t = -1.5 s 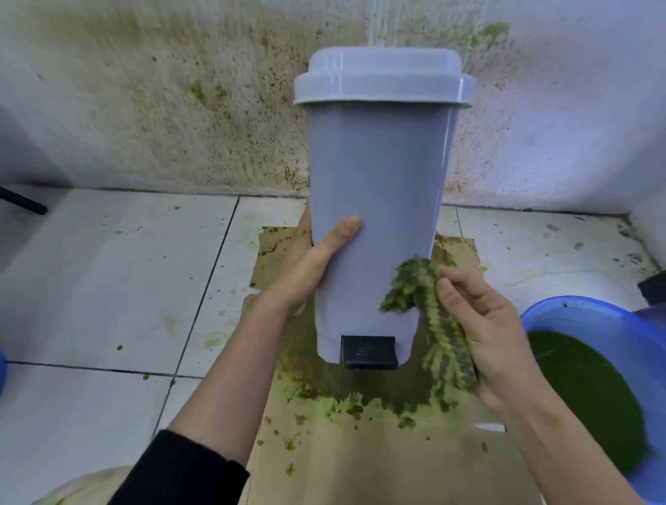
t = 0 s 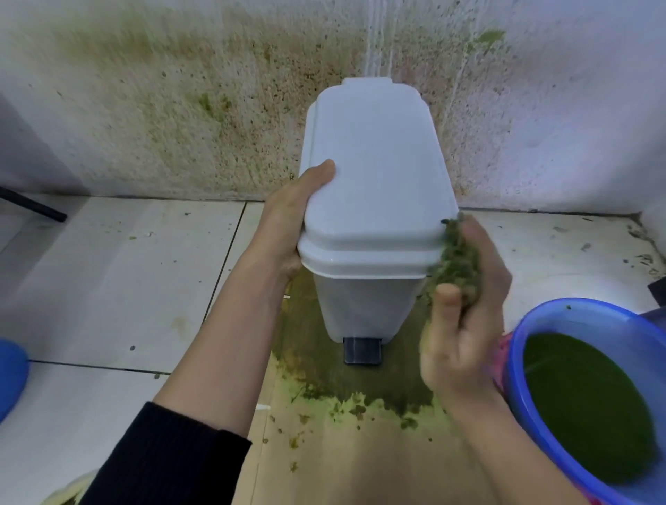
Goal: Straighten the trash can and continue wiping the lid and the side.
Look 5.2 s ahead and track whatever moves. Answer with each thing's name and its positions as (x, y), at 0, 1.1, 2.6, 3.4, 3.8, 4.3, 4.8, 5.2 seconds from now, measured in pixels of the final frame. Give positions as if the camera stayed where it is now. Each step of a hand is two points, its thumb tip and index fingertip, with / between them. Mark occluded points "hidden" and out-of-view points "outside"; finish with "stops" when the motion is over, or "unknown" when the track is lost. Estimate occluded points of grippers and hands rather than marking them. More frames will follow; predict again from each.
grey pedal trash can: (375, 213) (374, 213) (374, 215) (372, 205) (373, 198) (386, 217) (374, 224) (375, 221)
green striped rag: (455, 269) (412, 282) (346, 178) (383, 111) (340, 91) (280, 168) (311, 139) (267, 164)
left hand: (336, 170)/(344, 179) (333, 172)/(341, 178) (336, 153)/(302, 126) (403, 92)/(396, 68) (365, 64)/(349, 65) (278, 140)/(246, 123) (329, 105)/(325, 98) (257, 121)/(253, 163)
right hand: (449, 277)/(450, 237) (408, 260)/(415, 253) (441, 184)/(441, 160) (435, 185)/(444, 154) (399, 221)/(453, 211) (475, 151)/(459, 167) (457, 164)/(484, 165) (460, 138)/(475, 130)

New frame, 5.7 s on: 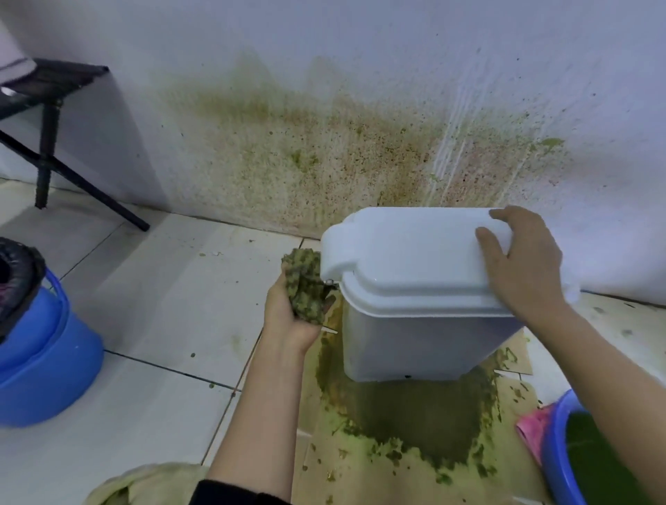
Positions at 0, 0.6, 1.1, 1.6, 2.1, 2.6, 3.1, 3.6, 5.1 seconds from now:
grey pedal trash can: (432, 286) (420, 293) (453, 304) (474, 293) (499, 286) (475, 291) (504, 288) (486, 289) (495, 286)
green striped rag: (306, 285) (278, 317) (329, 311) (542, 230) (476, 310) (523, 267) (452, 262) (492, 263) (422, 320)
left hand: (300, 268)/(320, 261) (281, 311)/(280, 293) (321, 289)/(347, 282) (582, 264)/(584, 233) (467, 341)/(486, 317) (547, 275)/(551, 235) (468, 241)/(467, 237) (537, 269)/(531, 246) (421, 337)/(414, 309)
right hand: (484, 230)/(491, 217) (328, 247)/(349, 206) (487, 195)/(495, 175) (583, 172)/(583, 154) (588, 177)/(584, 167) (603, 176)/(589, 173) (606, 178)/(608, 163) (588, 172)/(581, 155) (577, 171)/(584, 153)

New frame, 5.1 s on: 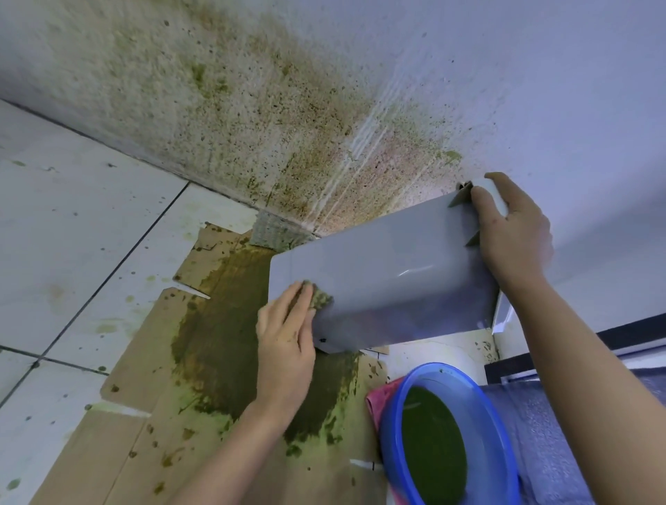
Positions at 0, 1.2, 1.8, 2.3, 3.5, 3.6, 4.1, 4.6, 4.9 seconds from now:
grey pedal trash can: (390, 276) (343, 265) (361, 268) (365, 271) (375, 276) (361, 272) (357, 269) (359, 274) (371, 268)
green striped rag: (314, 299) (133, 282) (246, 201) (383, 181) (383, 181) (383, 181) (386, 198) (385, 222) (408, 182)
left hand: (309, 316)/(309, 286) (71, 229)/(157, 225) (291, 161)/(268, 134) (322, 222)/(268, 175) (349, 217)/(334, 213) (345, 211)/(320, 204) (386, 189)/(394, 173) (387, 213)/(387, 186) (418, 174)/(413, 154)
right hand: (485, 185)/(491, 171) (270, 212)/(279, 172) (386, 242)/(382, 212) (410, 202)/(410, 200) (419, 261)/(416, 246) (409, 259)/(412, 247) (429, 268)/(418, 250) (424, 274)/(416, 259) (423, 270)/(419, 252)

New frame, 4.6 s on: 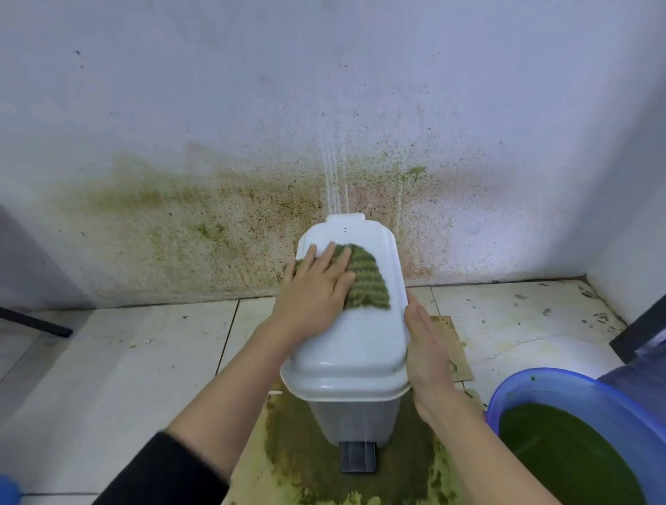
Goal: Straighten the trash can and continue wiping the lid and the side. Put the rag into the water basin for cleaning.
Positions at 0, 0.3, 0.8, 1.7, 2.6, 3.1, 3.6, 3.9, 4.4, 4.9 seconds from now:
grey pedal trash can: (349, 333) (355, 327) (352, 326) (353, 319) (358, 321) (356, 320) (347, 326) (332, 317) stops
green striped rag: (354, 276) (372, 224) (369, 261) (406, 371) (434, 384) (405, 399) (418, 401) (532, 405) outside outside
left hand: (349, 270)/(345, 244) (375, 214)/(367, 197) (322, 293)/(304, 268) (317, 300)/(301, 275) (300, 317)/(293, 299) (298, 318)/(291, 300) (313, 316)/(311, 299) (586, 380)/(539, 398) outside outside
right hand: (409, 304)/(404, 290) (410, 299)/(405, 282) (350, 247)/(359, 233) (396, 378)/(406, 344) (418, 368)/(425, 352) (386, 388)/(391, 377) (407, 359)/(401, 347) (556, 374)/(526, 346) outside outside

